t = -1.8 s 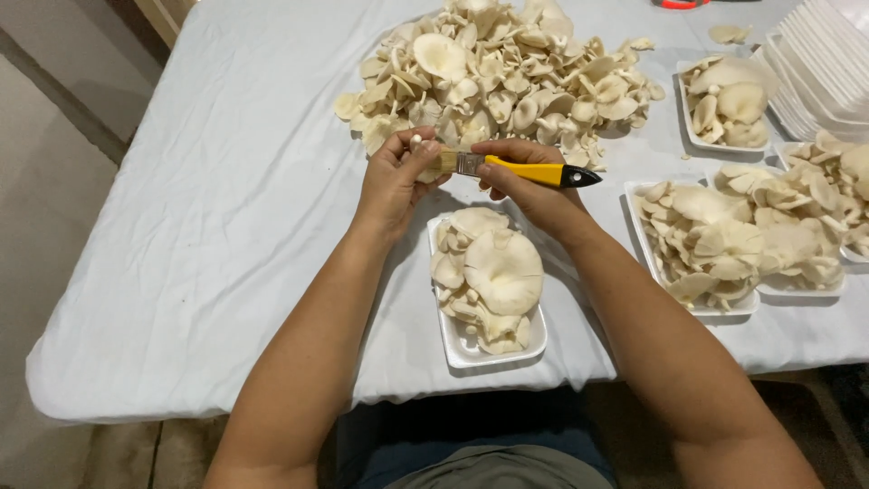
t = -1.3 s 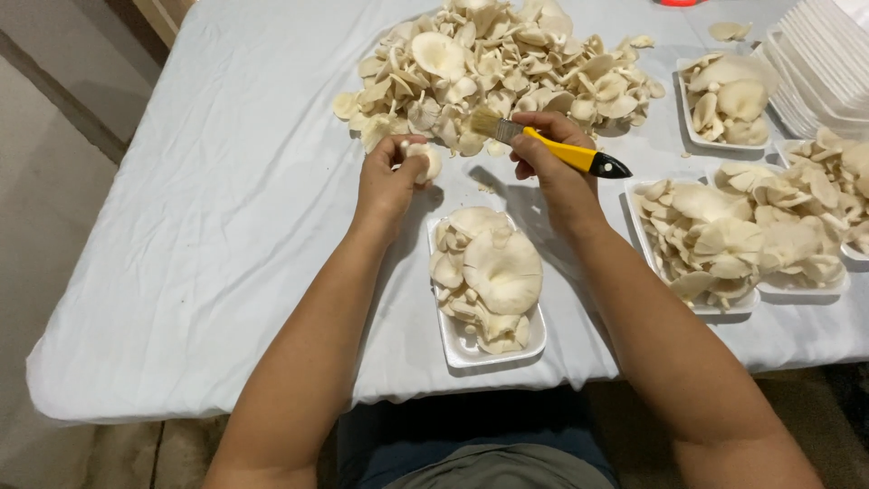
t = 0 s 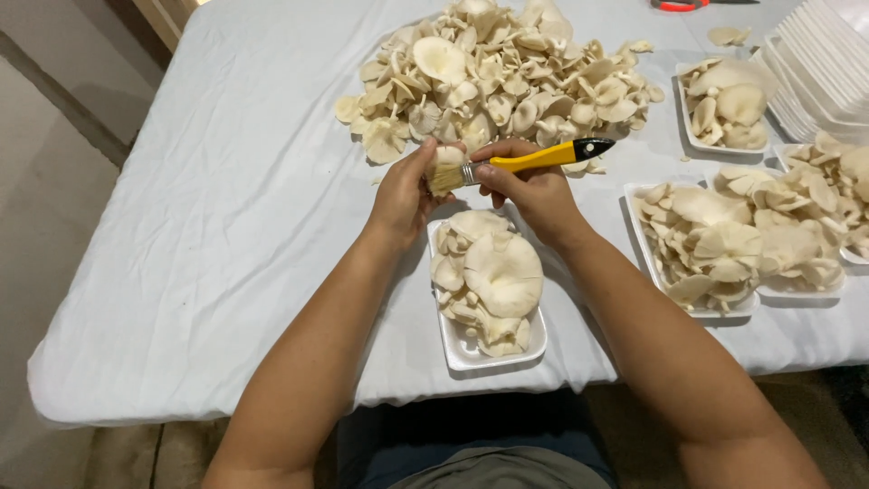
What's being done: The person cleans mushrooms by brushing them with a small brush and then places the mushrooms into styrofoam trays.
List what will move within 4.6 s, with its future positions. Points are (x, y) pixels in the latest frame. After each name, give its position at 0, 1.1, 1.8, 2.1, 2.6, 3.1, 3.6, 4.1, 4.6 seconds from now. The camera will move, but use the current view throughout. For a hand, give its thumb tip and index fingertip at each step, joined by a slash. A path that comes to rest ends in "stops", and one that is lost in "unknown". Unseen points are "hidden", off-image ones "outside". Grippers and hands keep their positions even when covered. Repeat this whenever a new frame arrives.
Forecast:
yellow-handled brush: (521, 162) (533, 155) (534, 156) (533, 156) (534, 155) (538, 154) stops
left hand: (434, 139)/(458, 146) (457, 161)/(453, 157) (456, 160)/(452, 156) (457, 160)/(452, 155) (456, 160)/(452, 157) (457, 160)/(450, 158) (455, 160)/(449, 158) (454, 167)/(448, 161) (453, 167)/(446, 162)
right hand: (477, 171)/(474, 155) (483, 159)/(482, 145) (483, 159)/(482, 146) (484, 159)/(482, 145) (481, 160)/(482, 144) (486, 155)/(484, 141) (486, 155)/(485, 142) (488, 151)/(489, 138) (492, 151)/(494, 137)

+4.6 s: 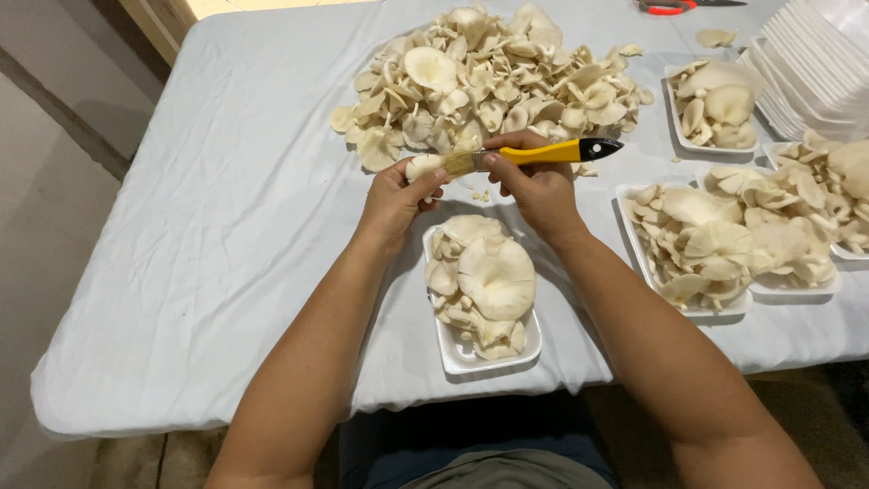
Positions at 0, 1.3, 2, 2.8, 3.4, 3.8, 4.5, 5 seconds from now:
yellow-handled brush: (534, 155) (546, 149) (545, 149) (538, 154) (525, 159) (545, 150) (519, 165) (539, 153)
small round oyster mushroom: (424, 168) (425, 168) (422, 167) (430, 169) (436, 181) (422, 183) (442, 189) (433, 181)
left hand: (446, 173)/(440, 168) (445, 171)/(441, 167) (442, 175)/(441, 167) (410, 150)/(433, 163) (430, 145)/(446, 163) (406, 141)/(440, 157) (418, 143)/(462, 170) (406, 141)/(449, 161)
right hand: (483, 156)/(485, 143) (497, 145)/(500, 135) (497, 146)/(499, 136) (488, 154)/(489, 138) (477, 161)/(477, 146) (497, 146)/(496, 130) (473, 170)/(469, 155) (492, 150)/(492, 135)

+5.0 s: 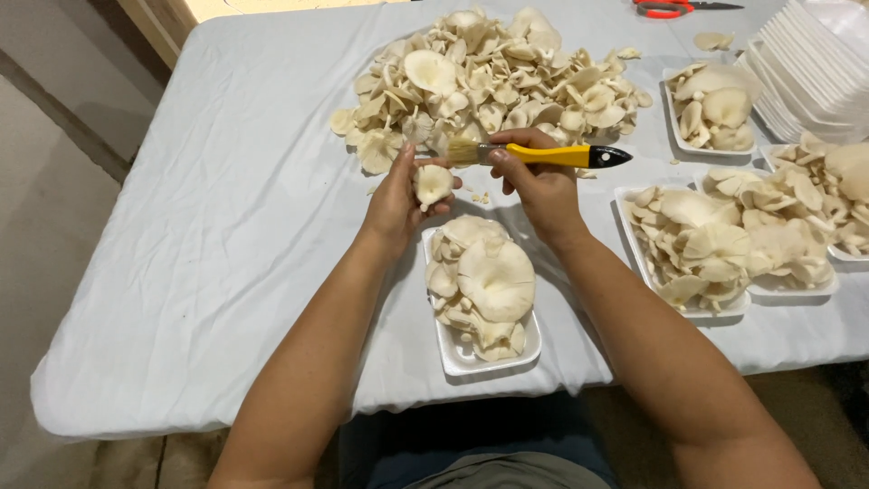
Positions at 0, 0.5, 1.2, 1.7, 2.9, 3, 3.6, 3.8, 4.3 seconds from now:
yellow-handled brush: (539, 155) (514, 169) (527, 159) (530, 162) (524, 160) (524, 160) (510, 172) (512, 168) (519, 166)
small round oyster mushroom: (433, 183) (434, 183) (424, 177) (411, 171) (421, 173) (420, 172) (430, 181) stops
left hand: (407, 143)/(449, 163) (410, 142)/(455, 161) (403, 136)/(441, 156) (393, 143)/(420, 149) (413, 137)/(440, 147) (412, 136)/(439, 146) (407, 142)/(444, 151) (417, 145)/(454, 159) (419, 146)/(449, 159)
right hand: (493, 153)/(492, 137) (466, 178)/(464, 162) (479, 160)/(480, 144) (483, 163)/(482, 146) (475, 165)/(475, 148) (478, 163)/(477, 146) (465, 183)/(461, 165) (470, 176)/(466, 160) (474, 170)/(472, 154)

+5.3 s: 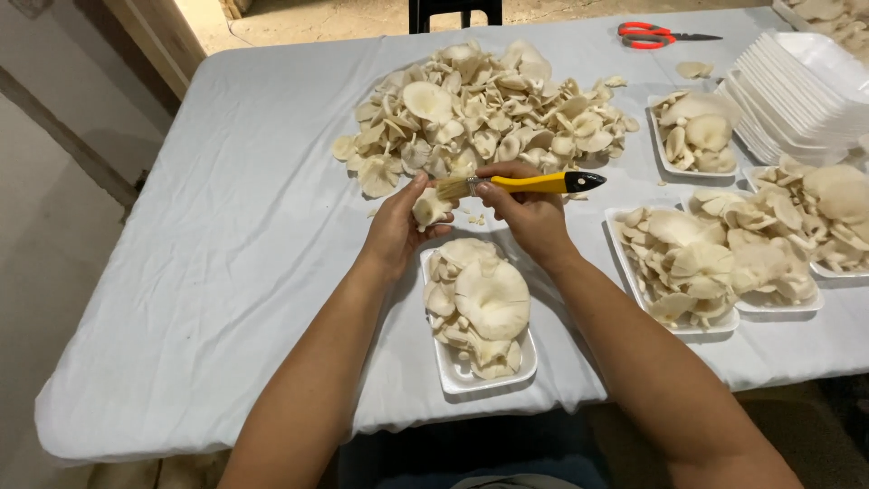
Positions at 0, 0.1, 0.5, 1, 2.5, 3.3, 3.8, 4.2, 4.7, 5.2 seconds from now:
yellow-handled brush: (521, 183) (523, 182) (531, 179) (546, 184) (683, 177) (750, 191) (744, 177) (673, 165) (641, 169) (554, 166)
small round oyster mushroom: (432, 206) (432, 208) (419, 207) (412, 201) (405, 201) (403, 200) (403, 200) (404, 199) (411, 196) (423, 198)
left hand: (426, 172)/(444, 183) (428, 174)/(444, 184) (426, 187)/(427, 182) (430, 202)/(423, 183) (427, 196)/(423, 186) (421, 193)/(420, 184) (421, 194)/(421, 184) (421, 194)/(421, 184) (421, 210)/(418, 179) (403, 174)/(436, 172)
right hand: (475, 185)/(475, 170) (478, 183)/(477, 168) (488, 178)/(491, 165) (532, 159)/(502, 175) (707, 153)/(735, 93) (769, 201)/(853, 69) (761, 184)/(804, 32) (680, 136)/(633, 94) (647, 149)/(614, 115) (531, 147)/(522, 142)

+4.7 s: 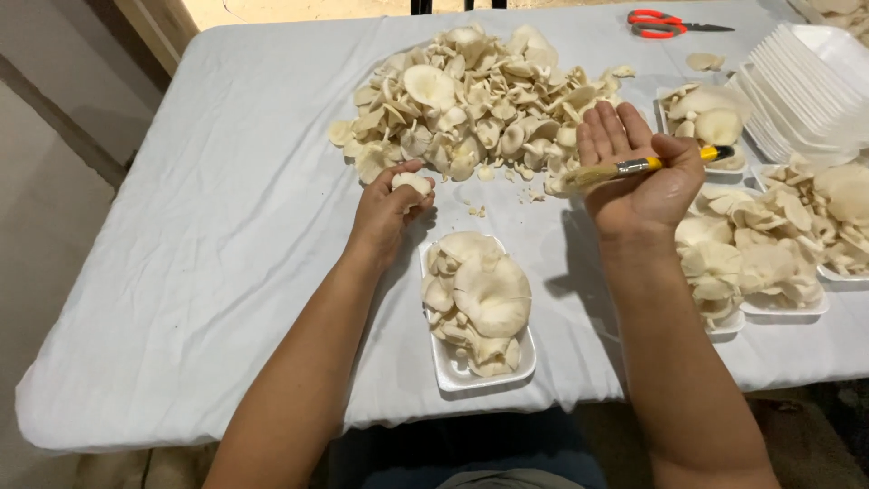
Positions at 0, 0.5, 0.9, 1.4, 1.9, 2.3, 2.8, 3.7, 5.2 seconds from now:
yellow-handled brush: (650, 163) (561, 158) (509, 182) (537, 169) (513, 176) (528, 172) (535, 169) (560, 161) (550, 167)
small round oyster mushroom: (411, 185) (423, 187) (441, 203) (435, 198) (427, 198) (423, 190) (422, 193) (484, 241) (509, 292)
left hand: (421, 200)/(419, 168) (404, 162)/(437, 161) (436, 174)/(462, 175) (436, 176)/(446, 169) (425, 175)/(435, 169) (414, 172)/(426, 164) (413, 168)/(431, 168) (491, 245)/(490, 204) (383, 182)/(343, 148)
right hand: (659, 142)/(624, 107) (538, 137)/(528, 131) (470, 181)/(471, 188) (497, 162)/(493, 158) (479, 173)/(472, 166) (493, 166)/(483, 159) (501, 160)/(491, 154) (525, 147)/(517, 148) (515, 157)/(508, 156)

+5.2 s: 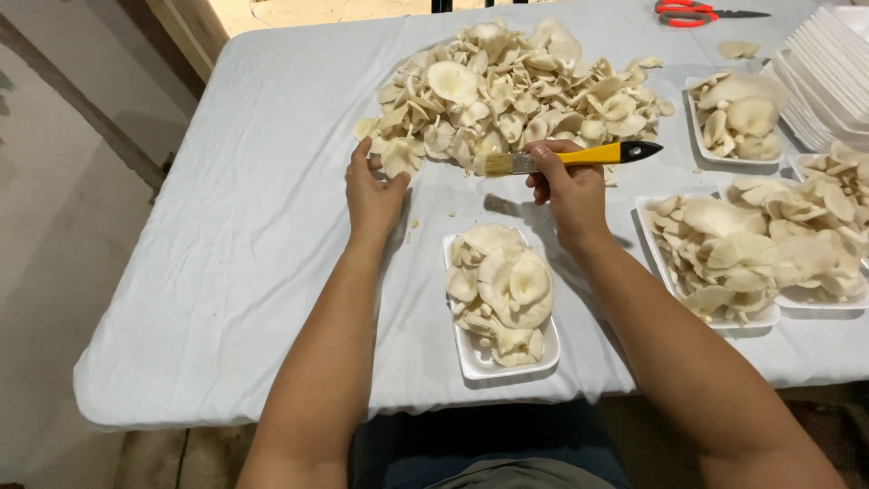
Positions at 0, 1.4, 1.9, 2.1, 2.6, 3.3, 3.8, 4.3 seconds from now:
yellow-handled brush: (570, 158) (545, 174) (545, 174) (552, 167) (541, 179) (533, 185) (545, 177) (552, 167)
frilly fan-shaped oyster mushroom: (399, 156) (447, 163) (443, 160) (443, 159) (452, 164) (430, 169) (445, 182) (462, 190)
left hand: (404, 177)/(366, 143) (427, 164)/(423, 166) (420, 161)/(415, 163) (433, 169)/(424, 156) (442, 168)/(428, 150) (441, 175)/(445, 160) (464, 197)/(463, 167) (470, 191)/(479, 172)
right hand: (535, 148)/(528, 148) (506, 176)/(501, 170) (505, 174)/(501, 168) (516, 162)/(510, 155) (500, 179)/(488, 164) (493, 179)/(483, 164) (504, 175)/(494, 157) (512, 164)/(504, 148)

